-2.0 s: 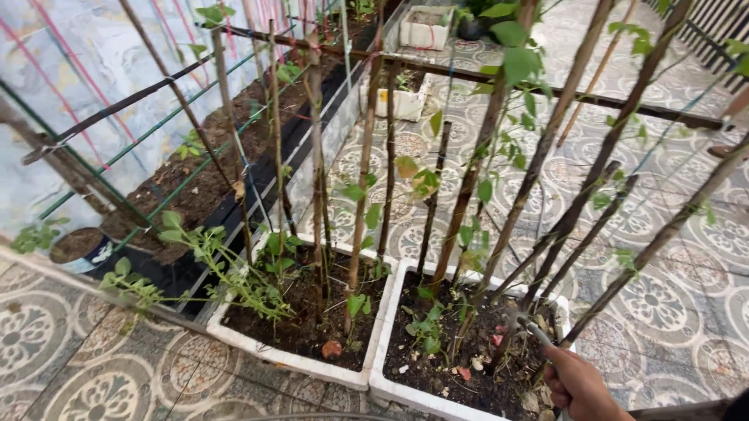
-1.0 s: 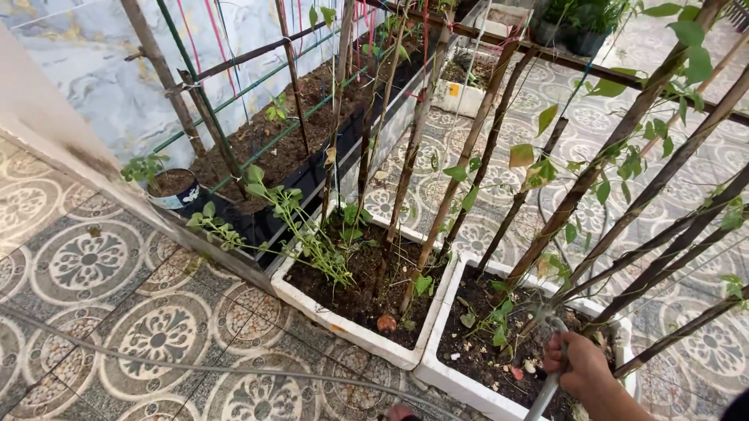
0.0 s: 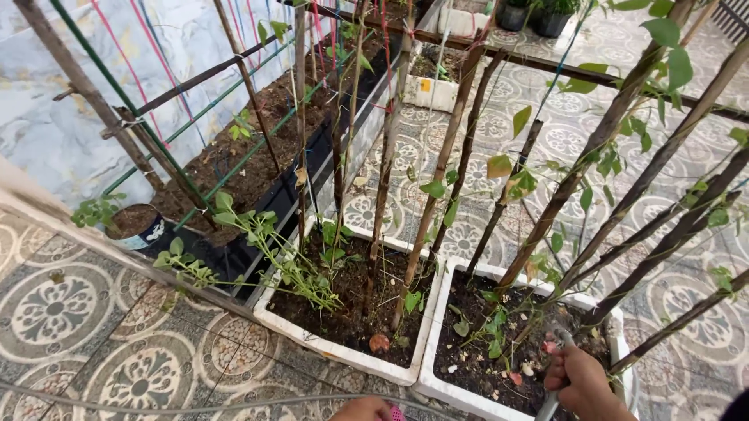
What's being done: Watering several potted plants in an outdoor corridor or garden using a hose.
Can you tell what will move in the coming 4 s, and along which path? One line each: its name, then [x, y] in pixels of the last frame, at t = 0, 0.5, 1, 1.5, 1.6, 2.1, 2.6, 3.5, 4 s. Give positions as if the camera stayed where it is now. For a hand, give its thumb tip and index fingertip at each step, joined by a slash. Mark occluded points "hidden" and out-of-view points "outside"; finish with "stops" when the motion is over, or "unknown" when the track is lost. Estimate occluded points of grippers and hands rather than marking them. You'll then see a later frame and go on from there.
grey garden hose with spray nozzle: [562, 365] [510, 329] [424, 310] [372, 296] [363, 294] [382, 281] [334, 272] [167, 221] [230, 240]
left hand: outside/[391, 419] [433, 387]/[424, 392] [404, 302]/[421, 337] [383, 300]/[386, 321] [374, 297]/[379, 314] [384, 276]/[387, 289] [338, 280]/[341, 295] [157, 221]/[175, 238] [223, 244]/[236, 260]
right hand: [561, 346]/[556, 351] [512, 324]/[502, 334] [425, 306]/[419, 320] [376, 306]/[365, 320] [369, 303]/[357, 318] [385, 282]/[373, 290] [338, 284]/[331, 293] [176, 231]/[171, 239] [234, 251]/[225, 260]

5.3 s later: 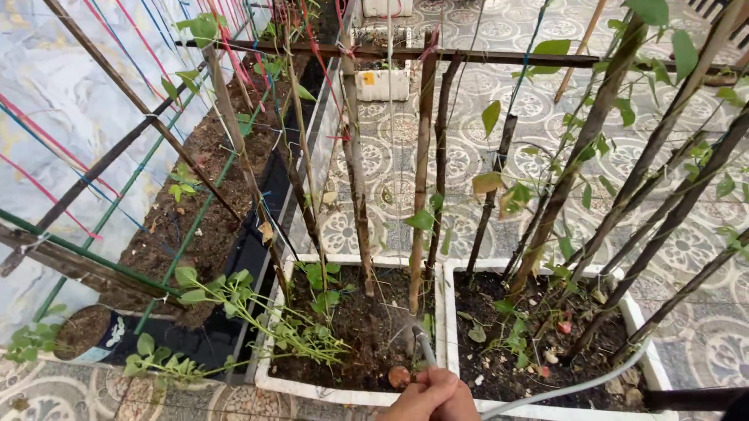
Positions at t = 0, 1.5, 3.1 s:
grey garden hose with spray nozzle: [427, 351] outside outside
right hand: [438, 364]/[423, 376] outside outside

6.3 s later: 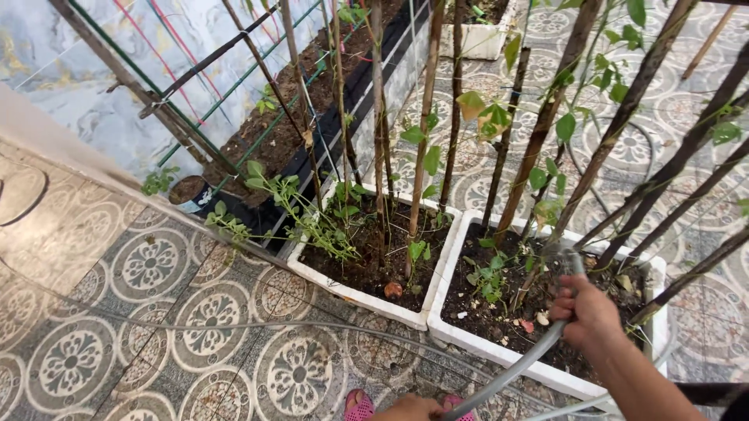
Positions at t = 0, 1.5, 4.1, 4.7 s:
grey garden hose with spray nozzle: [555, 331] [384, 261] [528, 308] [623, 341]
left hand: outside/[442, 418] [363, 390]/[367, 389] [448, 412]/[443, 420] [507, 405]/[490, 408]
right hand: [573, 276]/[561, 280] [377, 208]/[371, 217] [537, 254]/[526, 261] [665, 292]/[647, 291]

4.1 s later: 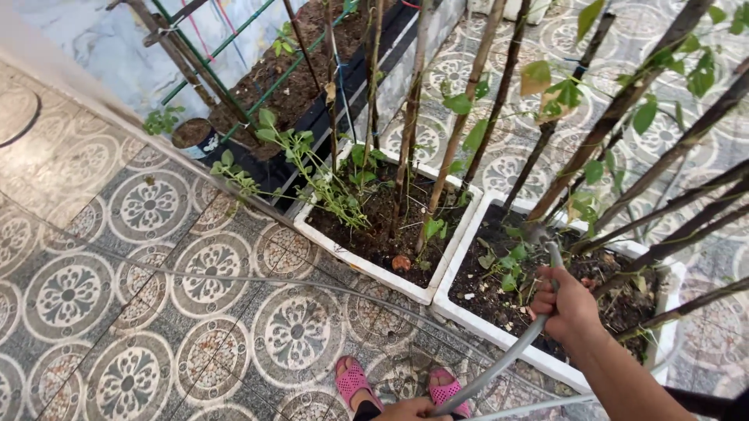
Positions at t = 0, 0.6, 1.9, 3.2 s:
grey garden hose with spray nozzle: [540, 324] [640, 376] [592, 362] [473, 304]
left hand: [443, 416]/[436, 420] outside outside outside/[422, 417]
right hand: [558, 269]/[545, 275] [689, 326]/[671, 322] [623, 317]/[614, 323] [472, 247]/[461, 259]

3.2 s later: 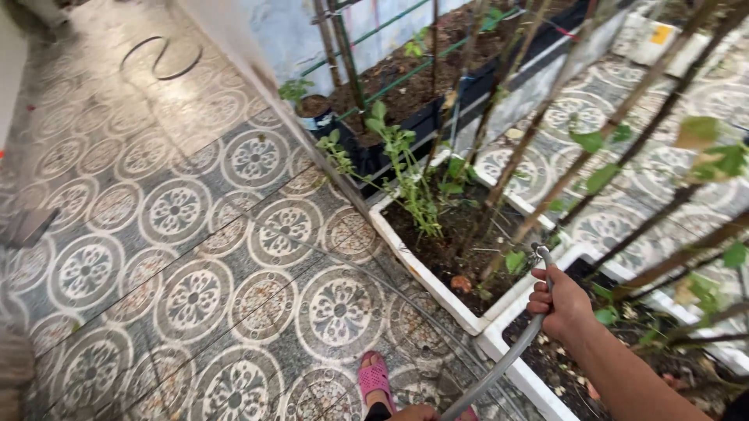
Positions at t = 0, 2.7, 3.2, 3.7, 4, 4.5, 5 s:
grey garden hose with spray nozzle: [534, 327] outside outside outside outside outside outside
right hand: [553, 265]/[537, 274] outside outside outside outside outside outside

